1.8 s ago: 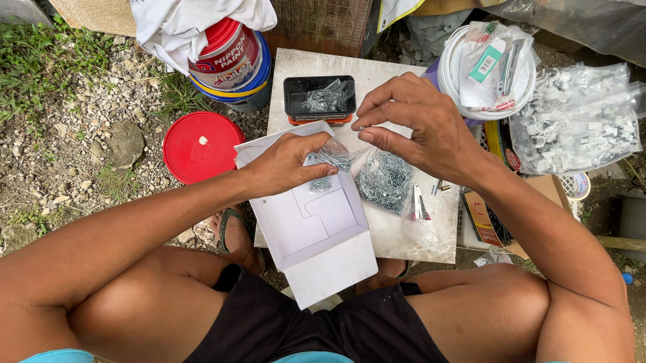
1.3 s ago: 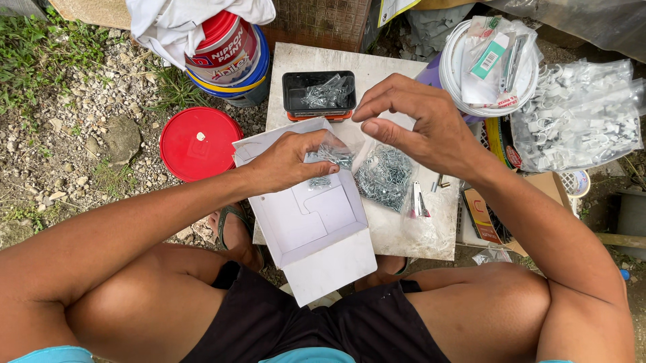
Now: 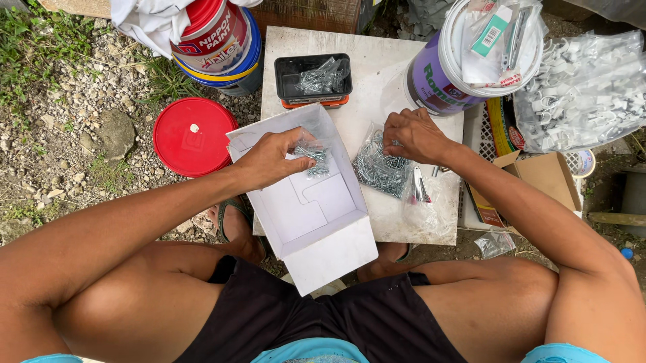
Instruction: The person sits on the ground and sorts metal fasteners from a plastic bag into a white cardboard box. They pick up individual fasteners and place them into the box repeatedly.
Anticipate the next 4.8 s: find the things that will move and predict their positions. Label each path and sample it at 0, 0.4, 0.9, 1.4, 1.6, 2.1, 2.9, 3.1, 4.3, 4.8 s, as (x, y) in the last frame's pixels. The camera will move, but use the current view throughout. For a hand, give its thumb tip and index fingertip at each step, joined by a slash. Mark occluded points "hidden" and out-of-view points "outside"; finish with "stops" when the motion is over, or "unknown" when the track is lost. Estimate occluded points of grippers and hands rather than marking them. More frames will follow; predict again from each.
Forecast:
small clear bag filled with screws: (312, 154) (320, 154) (328, 154) (324, 151) (321, 152) (314, 170) (322, 163) (324, 168) (333, 169) (333, 169)
pinch of silver screws: hidden (361, 110) (331, 143) hidden hidden hidden hidden hidden hidden hidden
left hand: (311, 163)/(317, 148) (321, 167)/(328, 153) (330, 169)/(335, 154) (328, 162)/(333, 149) (326, 165)/(330, 152) (305, 195)/(309, 180) (319, 177)/(294, 156) (328, 180)/(305, 155) (292, 139)/(293, 123) (352, 165)/(325, 125)
right hand: (386, 153)/(392, 146) (367, 109)/(373, 105) (332, 140)/(334, 138) (338, 153)/(340, 145) (338, 158)/(340, 154) (324, 170)/(326, 167) (334, 136)/(328, 121) (346, 102)/(347, 99) (406, 123)/(412, 115) (402, 123)/(407, 123)

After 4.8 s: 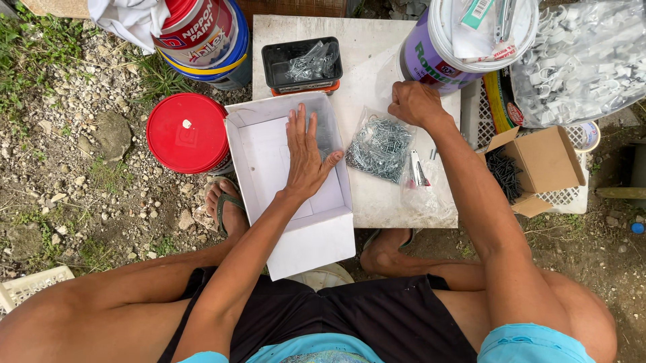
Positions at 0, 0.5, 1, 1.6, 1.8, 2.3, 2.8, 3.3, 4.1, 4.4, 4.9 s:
small clear plastic bag: hidden (380, 115) hidden hidden hidden hidden (422, 142) (374, 125) (364, 133) (361, 141) (345, 151)
single silver screw: (433, 154) (433, 154) (433, 154) (433, 154) (433, 154) (432, 139) (432, 121) (383, 111) hidden hidden hidden
left hand: (343, 151)/(313, 112) (332, 164)/(307, 109) (331, 140)/(312, 96) (330, 141)/(322, 107) (328, 140)/(321, 107) unknown
right hand: (395, 105)/(400, 105) (393, 115)/(381, 115) (414, 182)/(423, 178) (445, 157)/(449, 141) (449, 154)/(453, 144) (426, 155)/(436, 154) (427, 131)/(429, 122) (383, 119)/(386, 120) (367, 145)/(372, 142) (366, 146)/(371, 117) (353, 139)/(355, 137)

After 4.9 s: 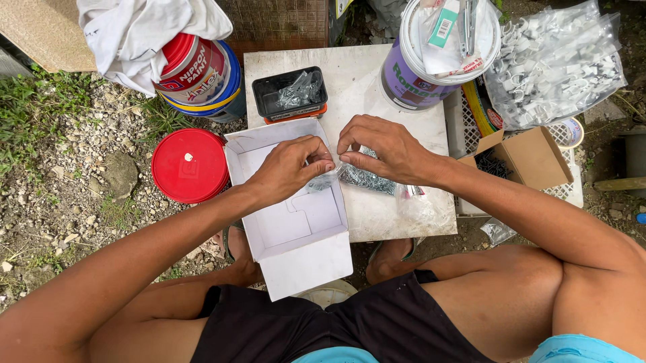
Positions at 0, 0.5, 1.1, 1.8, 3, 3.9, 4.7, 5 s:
small clear plastic bag: (333, 168) (334, 150) (327, 142) (319, 136) (311, 165) (313, 167) (311, 161) (311, 160)
left hand: (332, 165)/(326, 163) (334, 152)/(332, 151) (323, 135)/(322, 136) (328, 155)/(331, 132) (318, 177)/(326, 164) (321, 183)/(328, 169) (322, 177)/(328, 160) (323, 174)/(327, 157)
right hand: (338, 157)/(340, 155) (343, 141)/(343, 122) (340, 121)/(349, 127) (343, 132)/(335, 130) (377, 173)/(375, 159) (377, 166)/(379, 162) (377, 159)/(377, 159) (371, 155)/(370, 152)

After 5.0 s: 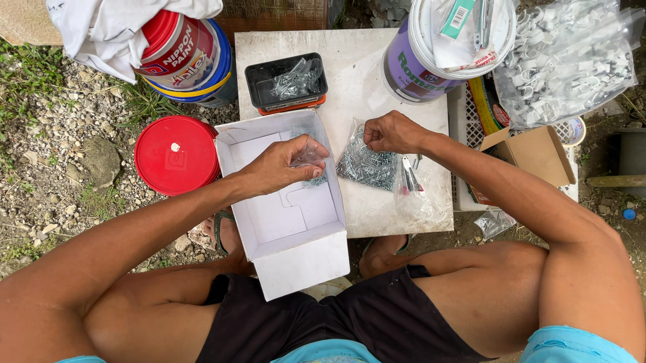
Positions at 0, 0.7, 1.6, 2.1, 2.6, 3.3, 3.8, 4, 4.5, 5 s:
small clear plastic bag: (308, 157) (308, 156) (317, 163) stops
pinch of silver screws: hidden hidden (340, 149) (336, 156) (332, 160) hidden hidden hidden hidden hidden
left hand: (321, 174)/(326, 155) (320, 175)/(324, 155) (326, 178)/(332, 161) (334, 184)/(341, 168) (333, 182)/(341, 165) stops
right hand: (371, 150)/(369, 147) (372, 145)/(369, 143) (347, 144)/(351, 146) (344, 145)/(353, 149) (341, 152)/(344, 158) (380, 150)/(371, 149) (380, 167)/(376, 158) (380, 164)/(376, 159) (380, 167)/(376, 162) (382, 154)/(380, 155)

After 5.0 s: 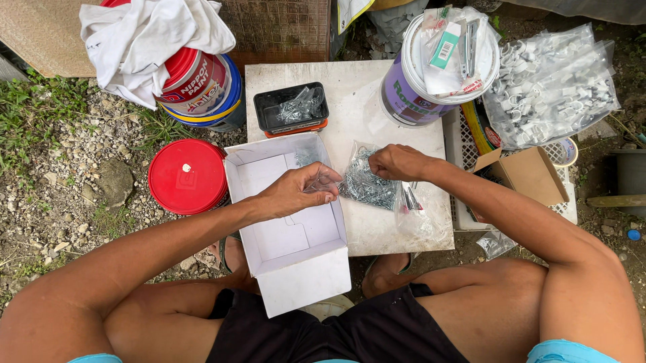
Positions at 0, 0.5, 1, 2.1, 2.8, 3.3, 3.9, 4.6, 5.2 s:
small clear plastic bag: (323, 182) (321, 179) (333, 178) (322, 181) (322, 181) (320, 182) (317, 175) (310, 156) (308, 158)
pinch of silver screws: hidden (359, 132) (337, 163) hidden hidden hidden hidden hidden hidden
left hand: (333, 198)/(340, 179) (333, 192)/(339, 170) (342, 196)/(350, 175) (331, 193)/(339, 175) (330, 196)/(338, 177) (329, 197)/(337, 179) (328, 189)/(335, 168) (322, 168)/(328, 145) (319, 170)/(326, 148)
right hand: (381, 174)/(380, 175) (370, 131)/(369, 124) (349, 160)/(345, 160) (387, 167)/(388, 168) (391, 169)/(390, 173) (385, 177)/(388, 171) (371, 175)/(372, 174) stops

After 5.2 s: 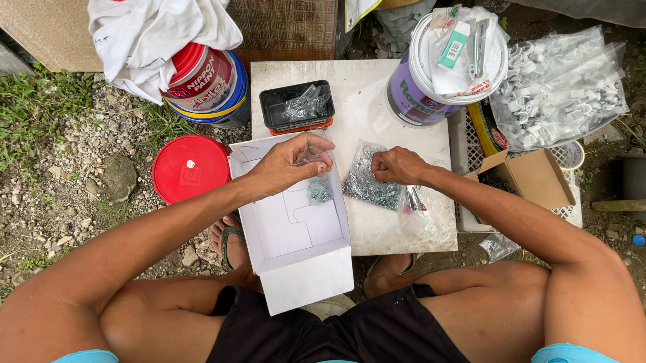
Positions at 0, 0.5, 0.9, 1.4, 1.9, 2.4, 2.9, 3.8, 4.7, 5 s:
small clear plastic bag: (314, 156) (315, 159) (315, 161) (318, 160) (328, 164) (332, 161) (312, 138) (312, 143) stops
pinch of silver screws: hidden hidden hidden (370, 125) (342, 148) (338, 151) hidden hidden hidden hidden
pinch of silver screws: hidden hidden hidden hidden hidden hidden hidden hidden (373, 147) (367, 113)
left hand: (325, 168)/(332, 147) (327, 173)/(334, 150) (326, 176)/(333, 153) (329, 174)/(337, 149) (339, 178)/(348, 155) (344, 180)/(352, 157) (331, 154)/(338, 138) (325, 171)/(335, 143) (319, 160)/(331, 142) (325, 161)/(336, 146)
right hand: (378, 177)/(378, 175) (378, 178)/(377, 174) (385, 174)/(376, 172) (372, 130)/(371, 122) (347, 145)/(343, 142) (343, 144)/(343, 138) (377, 162)/(373, 160) (385, 174)/(383, 174) (376, 147)/(376, 144) (373, 110)/(374, 108)

